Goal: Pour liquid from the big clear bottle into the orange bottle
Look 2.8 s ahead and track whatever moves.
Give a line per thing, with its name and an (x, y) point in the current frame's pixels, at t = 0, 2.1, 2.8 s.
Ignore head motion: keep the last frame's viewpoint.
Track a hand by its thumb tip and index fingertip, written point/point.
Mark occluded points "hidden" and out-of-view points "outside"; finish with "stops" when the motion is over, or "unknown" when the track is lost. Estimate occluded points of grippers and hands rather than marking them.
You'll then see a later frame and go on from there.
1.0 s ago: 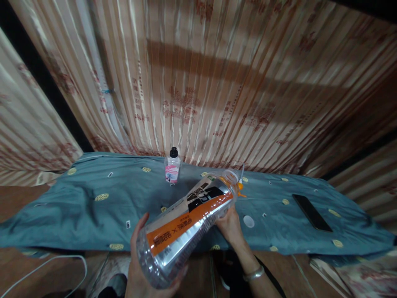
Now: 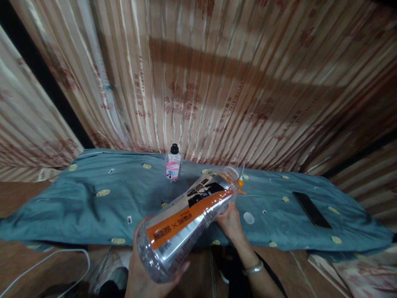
left hand: (188, 247)/(152, 219) (184, 249)/(152, 219) (178, 249)/(148, 224)

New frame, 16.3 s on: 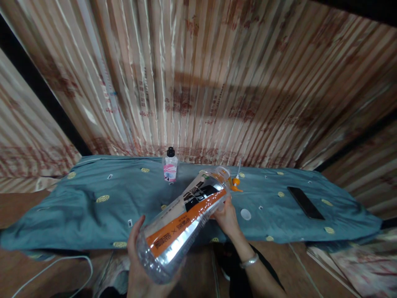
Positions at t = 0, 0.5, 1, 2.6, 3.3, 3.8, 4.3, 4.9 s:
big clear bottle with orange and silver label: hidden (184, 220) (186, 218) (180, 209) (176, 209) stops
right hand: (206, 204)/(218, 189) (206, 203)/(217, 188) (206, 203)/(217, 189) (203, 201)/(213, 185) (208, 201)/(211, 182) (211, 203)/(207, 184) (210, 204)/(209, 189) (206, 203)/(210, 188)

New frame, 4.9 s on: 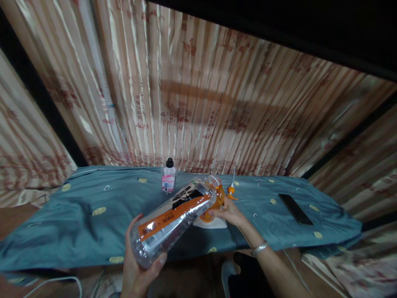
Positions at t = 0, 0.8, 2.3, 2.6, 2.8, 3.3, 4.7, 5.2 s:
big clear bottle with orange and silver label: (174, 221) hidden hidden hidden (179, 214) stops

